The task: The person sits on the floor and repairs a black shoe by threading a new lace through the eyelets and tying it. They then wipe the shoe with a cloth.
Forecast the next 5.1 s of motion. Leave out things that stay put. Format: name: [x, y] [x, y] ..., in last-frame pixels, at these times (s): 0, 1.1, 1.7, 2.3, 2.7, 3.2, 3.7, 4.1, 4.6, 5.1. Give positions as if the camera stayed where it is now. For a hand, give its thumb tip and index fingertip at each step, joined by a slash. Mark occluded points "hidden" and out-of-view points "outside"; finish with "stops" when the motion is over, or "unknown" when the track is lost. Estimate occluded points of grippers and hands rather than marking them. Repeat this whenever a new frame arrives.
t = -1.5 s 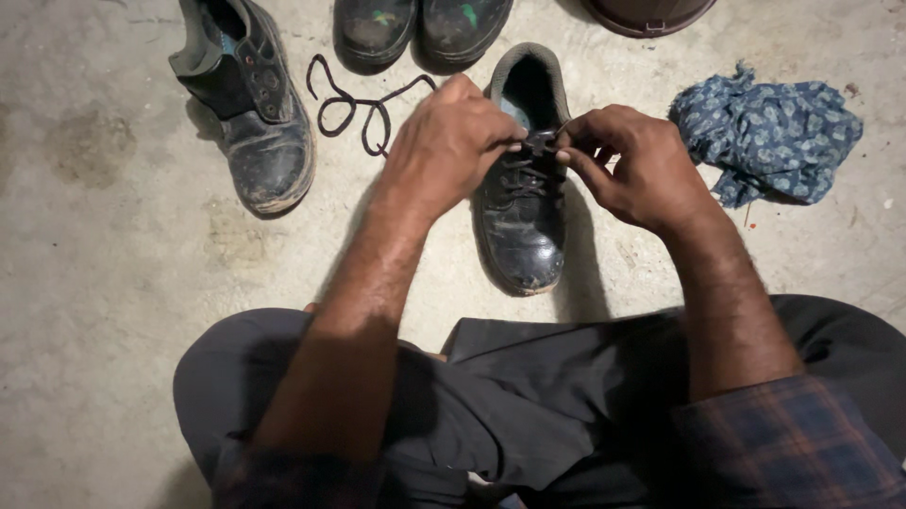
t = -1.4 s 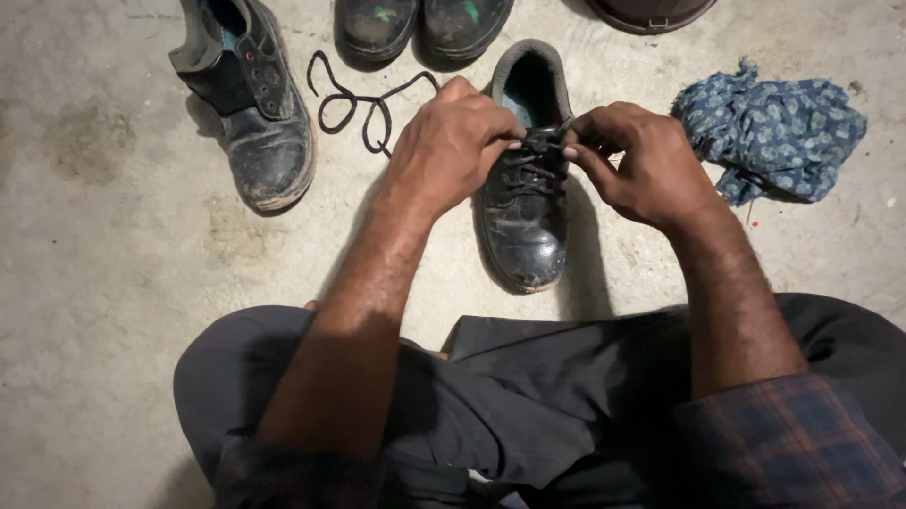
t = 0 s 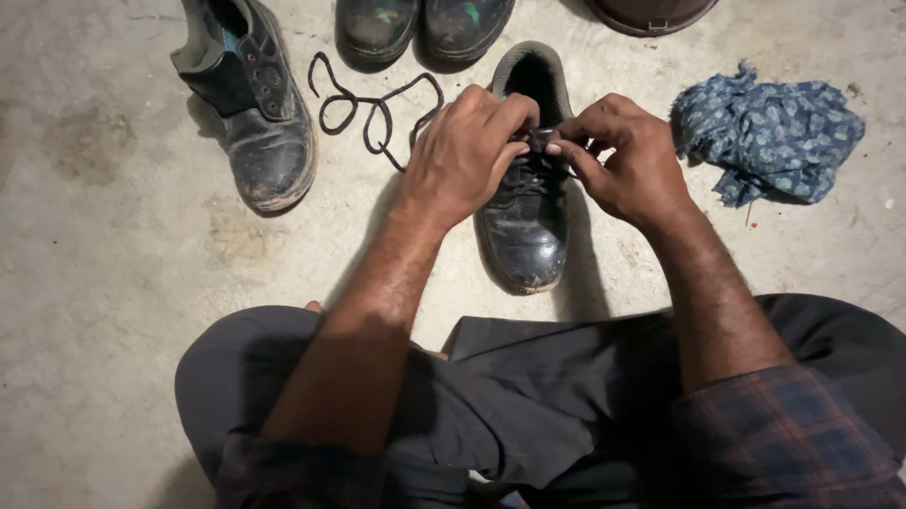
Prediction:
black laced shoe with worn toe: [524, 188] [523, 183] [508, 188] [516, 189] [514, 193] [516, 195] [522, 192] [515, 188] [529, 182] [540, 198]
brown plastic bucket: [651, 11] [651, 11] [651, 11] [651, 11] [651, 11] [651, 11] [651, 11] [651, 11] [651, 11] outside
left hand: [526, 147]/[528, 113] [490, 135]/[502, 95] [493, 137]/[499, 126] [501, 163]/[492, 146] [511, 152]/[512, 128] [515, 143]/[506, 126] [523, 152]/[514, 126] [514, 151]/[511, 125] [500, 123]/[476, 108] outside
right hand: [552, 149]/[560, 135] [545, 135]/[536, 112] [527, 141]/[522, 131] [545, 157]/[553, 133] [528, 178]/[538, 149] [545, 156]/[543, 138] [531, 78]/[542, 64] [576, 93]/[574, 85] [580, 81]/[608, 35] outside

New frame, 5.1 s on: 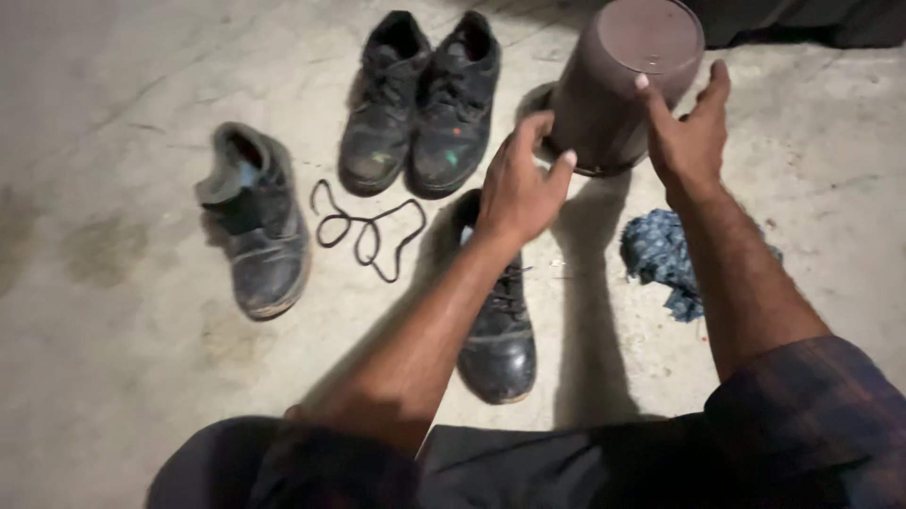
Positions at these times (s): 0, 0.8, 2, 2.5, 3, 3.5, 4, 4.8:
black laced shoe with worn toe: [500, 314] [500, 314] [481, 310] [493, 300] [534, 112] [521, 117] stops
brown plastic bucket: [623, 85] [712, 87] [764, 161] stops
left hand: [569, 157]/[549, 115] [668, 124]/[638, 40] [460, 247]/[453, 208] [464, 294]/[456, 271] [490, 290]/[471, 255] [500, 294]/[480, 260] [497, 289]/[477, 257] [266, 219]/[235, 179]
right hand: [639, 87]/[721, 61] [786, 76]/[792, 58] [530, 296]/[520, 246] [491, 293]/[505, 253] [538, 107]/[562, 65] [519, 140]/[534, 60] [526, 158]/[555, 81] [339, 297]/[332, 231]

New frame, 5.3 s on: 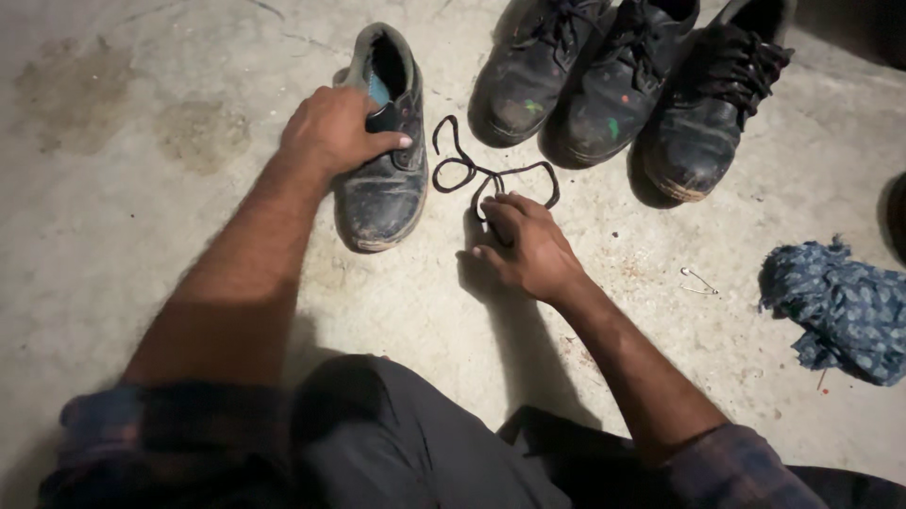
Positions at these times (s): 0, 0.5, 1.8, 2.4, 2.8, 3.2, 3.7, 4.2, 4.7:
black unlaced shoe with blue insole: [382, 144] [418, 129] [608, 308] [622, 316] stops
black shoelace: [491, 175] [491, 175] [491, 175] [491, 175] [495, 189] [490, 187] [501, 200] [539, 216] [526, 217]
blue patterned cloth: [838, 310] [838, 310] [838, 310] [838, 310] [838, 310] [838, 310] [816, 317] [732, 284] [657, 292]
left hand: [404, 147]/[372, 123] [444, 137]/[413, 113] [592, 279]/[592, 250] [494, 251]/[498, 230] [499, 267]/[497, 254] [485, 241]/[490, 235] [589, 233]/[584, 225] [665, 287]/[665, 257] [653, 317]/[652, 263]
right hand: [481, 254]/[487, 205] [552, 273]/[556, 225] [654, 327]/[652, 311] [677, 310]/[679, 293] [686, 307]/[689, 289] [739, 308]/[753, 287] [822, 330]/[845, 316] [862, 307]/[820, 280] [691, 319]/[684, 302]

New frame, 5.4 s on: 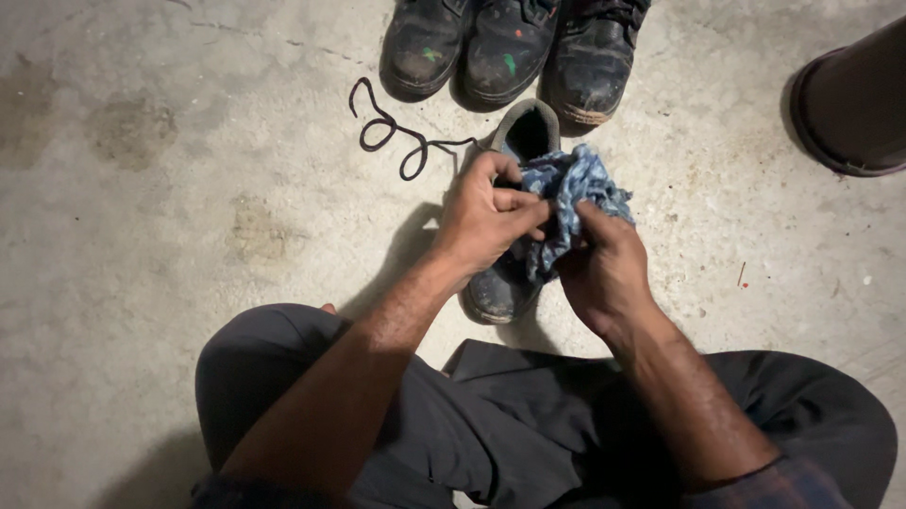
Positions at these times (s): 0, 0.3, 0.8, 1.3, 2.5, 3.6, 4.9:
black shoelace: [430, 144] [436, 142] [442, 140] [471, 143] [515, 126] [564, 138] [604, 126]
blue patterned cloth: [573, 201] [594, 196] [588, 192] [619, 185] [628, 184] [646, 182] [665, 177]
left hand: [545, 204]/[523, 174] [549, 207]/[537, 219] [544, 215]/[549, 207] [560, 226]/[556, 227] [562, 215]/[562, 182] [497, 207]/[500, 201] [503, 184]/[502, 155]
right hand: [581, 200]/[561, 197] [584, 202]/[578, 200] [572, 203]/[566, 203] [603, 191]/[605, 180] [621, 189]/[625, 168] [668, 177]/[665, 154] [691, 167]/[684, 146]

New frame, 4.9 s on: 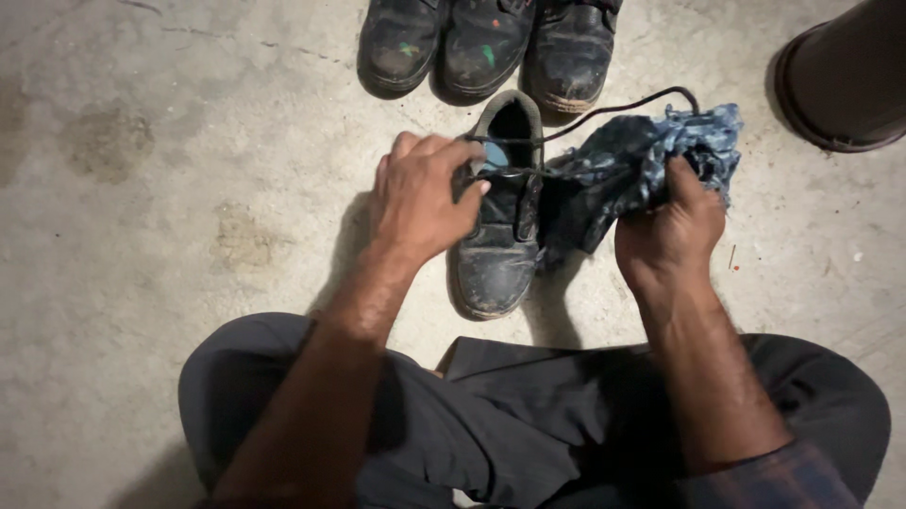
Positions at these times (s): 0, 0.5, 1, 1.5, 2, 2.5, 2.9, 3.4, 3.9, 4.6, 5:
black shoelace: [580, 120] [536, 146] [542, 175] [565, 141] [518, 187] [408, 237] [461, 212] [528, 181] [508, 171] [412, 238] [511, 147]
blue patterned cloth: [644, 170] [592, 184] [649, 175] [591, 188] [621, 181] [602, 181] [580, 185] [627, 176] [647, 174] [579, 201] [590, 191]
left hand: [484, 185]/[482, 155] [543, 204]/[539, 191] [460, 203]/[455, 192] [537, 222]/[538, 199] [486, 206]/[483, 197] [538, 217]/[543, 177] [519, 211]/[518, 194] [502, 202]/[492, 187] [509, 174]/[492, 163] [530, 214]/[539, 194] [533, 220]/[530, 191]
right hand: [673, 156]/[665, 135] [575, 192]/[569, 181] [677, 157]/[663, 139] [574, 198]/[567, 184] [633, 171]/[633, 148] [591, 184]/[589, 165] [561, 202]/[561, 190] [636, 167]/[644, 141] [684, 154]/[683, 136] [588, 185]/[556, 175] [565, 204]/[570, 182]

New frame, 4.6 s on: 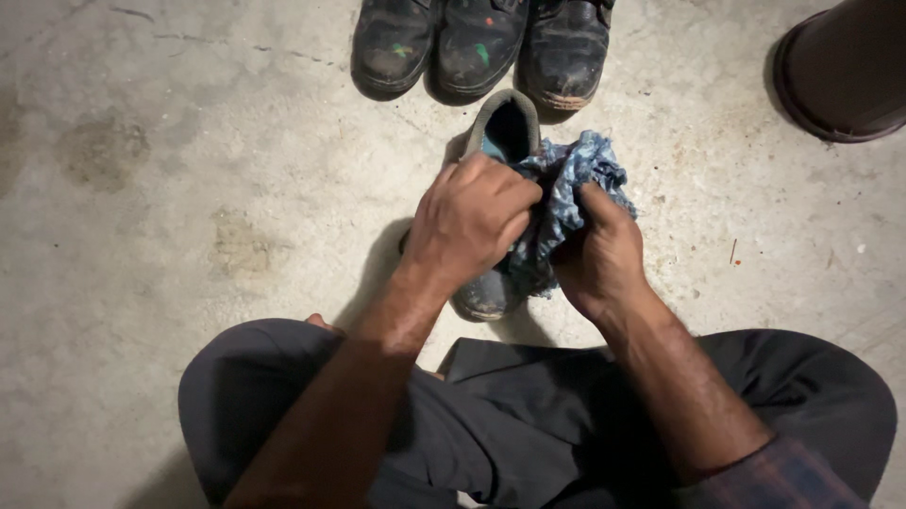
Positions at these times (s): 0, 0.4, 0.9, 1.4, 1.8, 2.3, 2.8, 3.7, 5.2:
black shoelace: [406, 240] [503, 145] [498, 158] [531, 166] [528, 167] [517, 177] [500, 170] [496, 174] [515, 182]
blue patterned cloth: [573, 198] [584, 187] [581, 192] [613, 168] [567, 204] [562, 207] [567, 206] [654, 146] [602, 180]
left hand: [525, 212]/[532, 192] [528, 218]/[523, 189] [481, 134]/[491, 123] [509, 167]/[515, 147] [518, 178]/[525, 167] [511, 184]/[513, 185] [490, 143]/[492, 164] [490, 149]/[489, 177] [506, 159]/[503, 174]
right hand: [582, 182]/[550, 173] [560, 201]/[564, 179] [563, 205]/[568, 220] [603, 180]/[601, 164] [559, 210]/[554, 184] [558, 224]/[556, 182] [574, 221]/[563, 195] [680, 146]/[667, 133] [615, 190]/[606, 188]

